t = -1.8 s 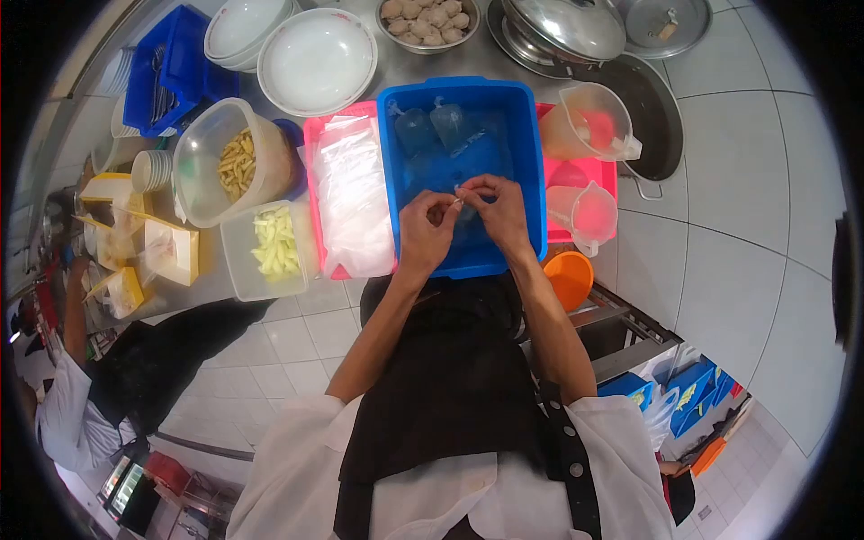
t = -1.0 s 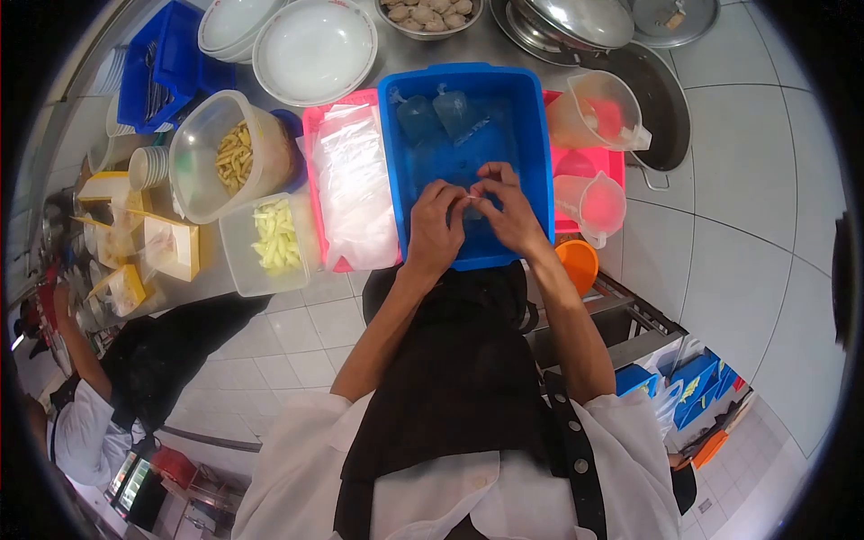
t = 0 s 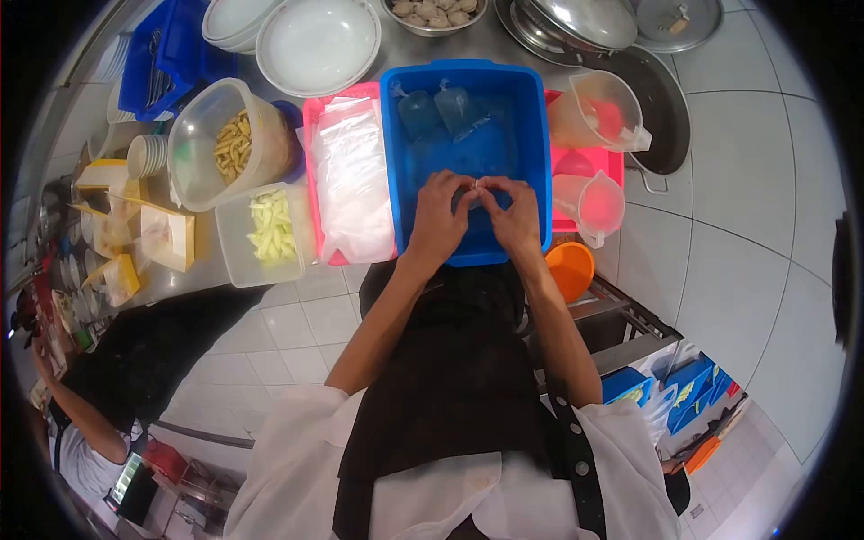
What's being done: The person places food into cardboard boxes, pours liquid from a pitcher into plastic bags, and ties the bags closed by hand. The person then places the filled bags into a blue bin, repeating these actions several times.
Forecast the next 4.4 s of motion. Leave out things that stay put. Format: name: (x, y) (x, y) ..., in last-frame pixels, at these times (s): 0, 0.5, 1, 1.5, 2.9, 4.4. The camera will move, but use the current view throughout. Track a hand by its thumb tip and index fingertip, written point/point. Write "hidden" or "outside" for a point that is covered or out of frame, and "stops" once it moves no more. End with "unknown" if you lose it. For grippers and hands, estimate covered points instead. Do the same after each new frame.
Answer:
small clear plastic bag: (477, 200) (464, 200) (464, 193) (466, 196) (484, 162) (497, 114)
left hand: (471, 188)/(472, 185) (458, 179)/(460, 179) (460, 172)/(461, 172) (460, 178)/(457, 181) (434, 162)/(432, 185) (537, 176)/(553, 175)
right hand: (477, 190)/(480, 184) (470, 198)/(472, 186) (470, 188)/(470, 175) (468, 192)/(469, 180) (500, 161)/(494, 154) (612, 217)/(590, 199)

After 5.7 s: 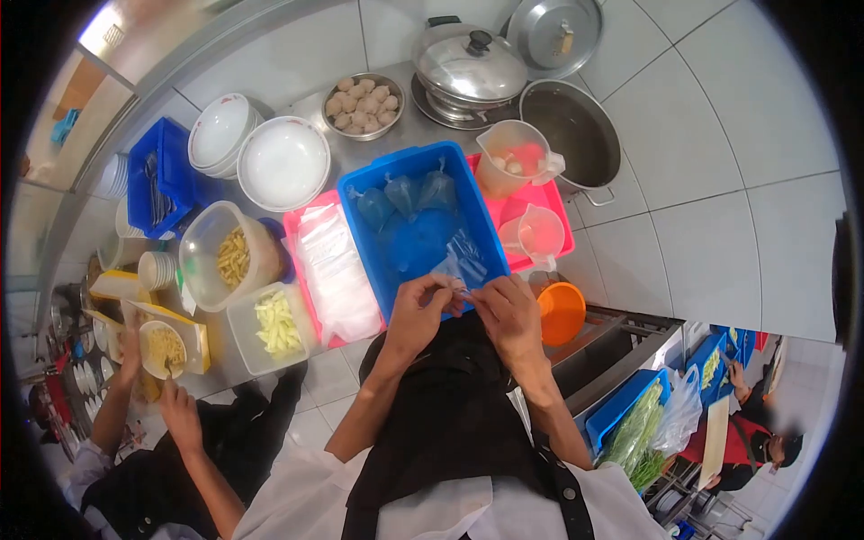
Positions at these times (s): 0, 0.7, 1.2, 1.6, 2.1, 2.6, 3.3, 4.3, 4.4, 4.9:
small clear plastic bag: (456, 267) (449, 287) (446, 294) (432, 272) (435, 271) (449, 280) (449, 280) (458, 292) stops
small clear plastic pitcher: (533, 235) (533, 235) (533, 235) (533, 235) (533, 235) (533, 235) (541, 271) (481, 308) stops
left hand: (452, 281)/(461, 288) (446, 290)/(442, 301) (431, 301)/(436, 297) (414, 279)/(422, 277) (418, 278)/(412, 268) (436, 286)/(426, 287) (440, 286)/(436, 281) (455, 304)/(451, 293) stops
right hand: (476, 302)/(480, 298) (460, 293)/(460, 291) (464, 275)/(461, 281) (439, 289)/(446, 283) (448, 286)/(442, 281) (465, 287)/(462, 277) (566, 298)/(570, 289) (491, 332)/(499, 317) (490, 330)/(498, 317) (487, 338)/(495, 322)

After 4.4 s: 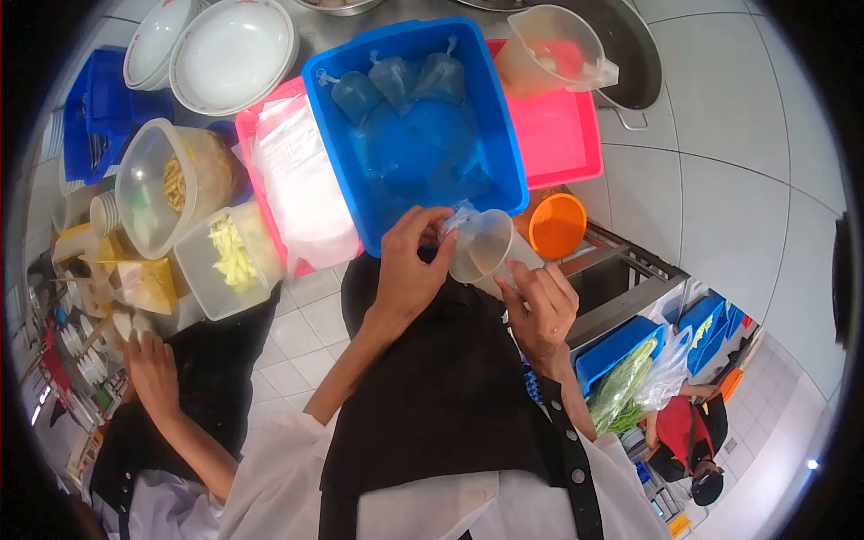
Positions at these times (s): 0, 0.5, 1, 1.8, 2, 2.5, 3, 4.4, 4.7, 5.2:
small clear plastic bag: (460, 215) (458, 219) (451, 223) (443, 230) (442, 229) (439, 229) (435, 230) (419, 198) (410, 208) (403, 213)
small clear plastic pitcher: (491, 250) (491, 255) (490, 258) (501, 267) (502, 267) (503, 268) (506, 275) (614, 65) (627, 62) (651, 59)
left hand: (456, 233)/(453, 216) (455, 235)/(454, 220) (446, 236)/(447, 222) (446, 252)/(442, 230) (446, 257)/(442, 233) (441, 252)/(443, 231) (434, 257)/(448, 234) (410, 216)/(410, 188) (409, 246)/(408, 233) (400, 239)/(391, 243)
right hand: (499, 274)/(512, 263) (494, 284)/(508, 269) (492, 289)/(505, 272) (487, 301)/(499, 285) (485, 304)/(498, 285) (484, 309)/(491, 287) (485, 321)/(490, 302) (628, 68)/(625, 60) (587, 67)/(585, 64) (679, 79)/(680, 77)

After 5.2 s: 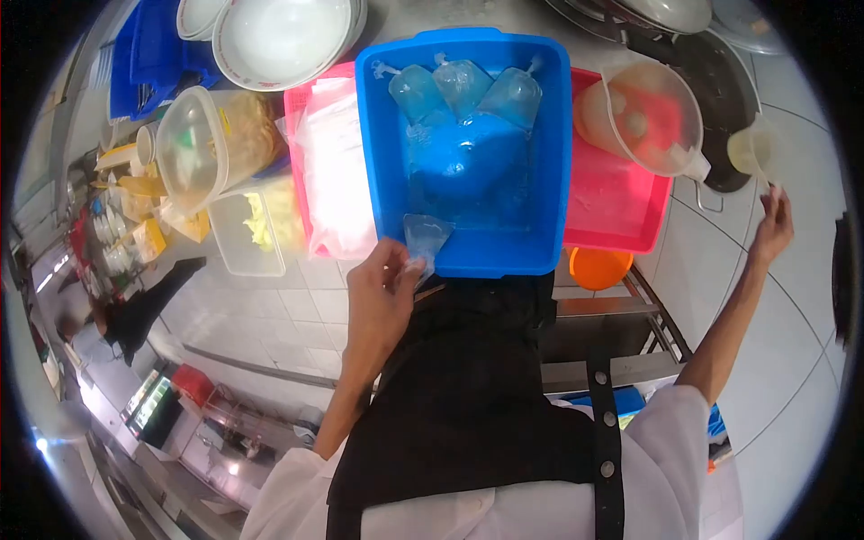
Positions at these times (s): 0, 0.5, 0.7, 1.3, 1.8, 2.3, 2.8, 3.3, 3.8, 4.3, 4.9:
small clear plastic bag: (425, 240) (482, 233) (478, 240) (465, 246) (464, 246) (464, 246) (463, 247) (466, 250) (455, 239) (456, 250) (450, 230)
small clear plastic pitcher: (753, 151) (623, 331) (519, 324) (491, 324) (491, 329) (490, 333) (491, 333) (511, 323) (635, 225) (619, 235) (619, 235)
left hand: (414, 265)/(404, 267) (472, 247)/(475, 245) (474, 259)/(478, 253) (459, 268)/(468, 261) (456, 270)/(463, 264) (453, 272)/(461, 266) (452, 274)/(460, 268) (451, 268)/(458, 267) (431, 230)/(432, 226) (436, 237)/(438, 217) (427, 221)/(420, 196)
right hand: (773, 189)/(775, 185) (656, 378)/(664, 365) (545, 363)/(557, 355) (504, 360)/(520, 348) (504, 366)/(520, 355) (503, 371)/(519, 359) (503, 369)/(520, 358) (539, 355)/(553, 349) (610, 271)/(627, 263) (443, 272)/(457, 251) (439, 250)/(448, 242)

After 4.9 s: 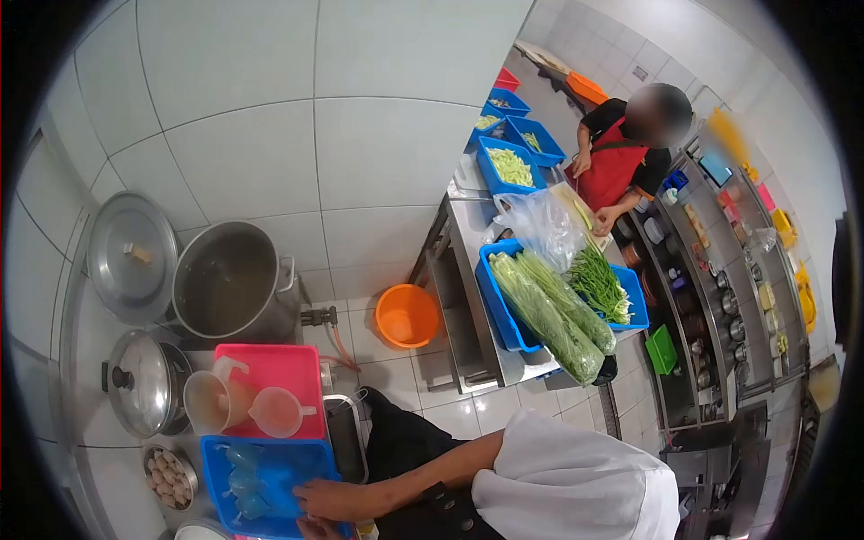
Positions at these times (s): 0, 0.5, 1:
left hand: (315, 514)/(311, 512) (322, 528)/(316, 529) (320, 529)/(319, 527)

